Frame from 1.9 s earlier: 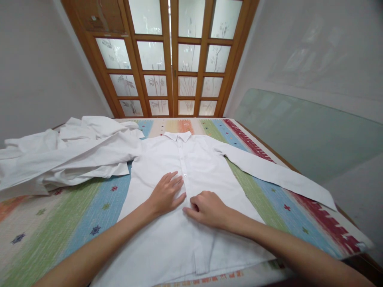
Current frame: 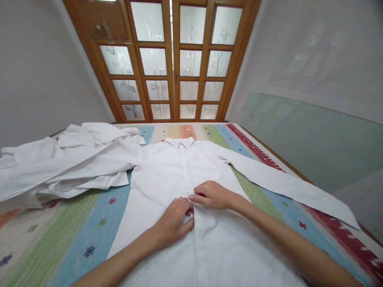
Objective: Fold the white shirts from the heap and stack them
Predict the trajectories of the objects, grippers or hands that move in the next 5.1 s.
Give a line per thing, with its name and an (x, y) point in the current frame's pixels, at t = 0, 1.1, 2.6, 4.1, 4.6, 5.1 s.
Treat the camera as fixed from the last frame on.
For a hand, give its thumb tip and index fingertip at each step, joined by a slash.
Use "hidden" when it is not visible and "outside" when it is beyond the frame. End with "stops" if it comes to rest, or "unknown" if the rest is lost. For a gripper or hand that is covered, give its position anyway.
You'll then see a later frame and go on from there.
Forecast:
left hand: (190, 219)/(192, 217) (192, 215)/(193, 210) (193, 212)/(192, 216) (194, 209)/(189, 215) stops
right hand: (190, 200)/(199, 204) (198, 214)/(199, 216) (196, 214)/(199, 218) (195, 213)/(192, 214) (193, 212)/(193, 211) (195, 216)/(191, 214)

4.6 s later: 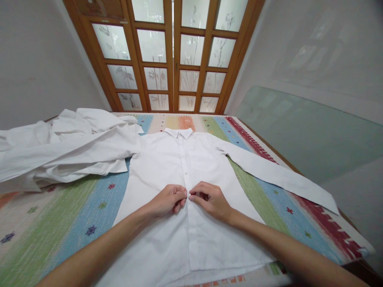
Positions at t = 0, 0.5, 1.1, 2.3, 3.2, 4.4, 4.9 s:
left hand: (190, 195)/(184, 202) (190, 193)/(186, 204) (188, 196)/(187, 203) (187, 199)/(187, 206) (192, 220)/(192, 190) outside/(174, 255) (136, 281)/(149, 274)
right hand: (190, 197)/(189, 196) (191, 200)/(188, 199) (191, 202)/(189, 201) stops

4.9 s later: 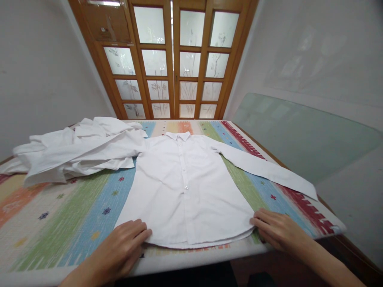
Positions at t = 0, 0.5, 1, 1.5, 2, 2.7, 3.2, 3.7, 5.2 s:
left hand: (143, 243)/(153, 241) (154, 239)/(159, 240) (186, 239)/(183, 245) (189, 251)/(187, 253) (172, 189)/(172, 176) (147, 206)/(141, 194) (130, 202)/(128, 195) (146, 192)/(144, 183) (178, 175)/(177, 162)

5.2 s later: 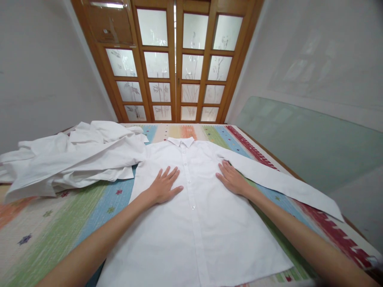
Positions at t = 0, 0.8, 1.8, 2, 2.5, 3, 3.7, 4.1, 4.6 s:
left hand: (183, 187)/(180, 172) (193, 184)/(192, 171) unknown
right hand: (217, 175)/(218, 165) (263, 143)/(280, 134) (210, 163)/(201, 158) (218, 161)/(215, 162) (223, 158)/(218, 157) (215, 146)/(213, 147) (217, 144)/(214, 141) (214, 164)/(212, 164) (214, 171)/(214, 165)

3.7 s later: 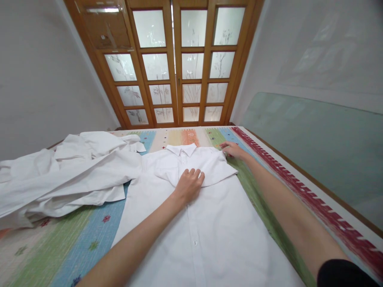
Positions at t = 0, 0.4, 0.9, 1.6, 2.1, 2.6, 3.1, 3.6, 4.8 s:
left hand: (197, 183)/(202, 175) (202, 167)/(203, 167) (211, 178)/(206, 176) (218, 151)/(217, 153) (222, 147)/(221, 149) (220, 145)/(215, 151) (194, 163)/(187, 162) unknown
right hand: (223, 151)/(219, 148) (220, 179)/(217, 178) (220, 187)/(221, 178) (233, 171)/(234, 173) (235, 173)/(234, 176) (235, 173)/(236, 175) (237, 174)/(234, 175) (227, 177)/(215, 167) (207, 164)/(207, 157)

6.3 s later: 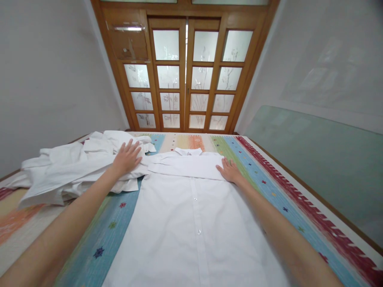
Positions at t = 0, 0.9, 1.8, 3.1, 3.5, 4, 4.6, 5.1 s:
right hand: (216, 166)/(222, 160) (217, 166)/(222, 160) (218, 165)/(218, 163) (206, 161)/(210, 158) (187, 177)/(190, 173) (222, 153)/(219, 156) (234, 166)/(232, 170) (190, 181)/(189, 176)

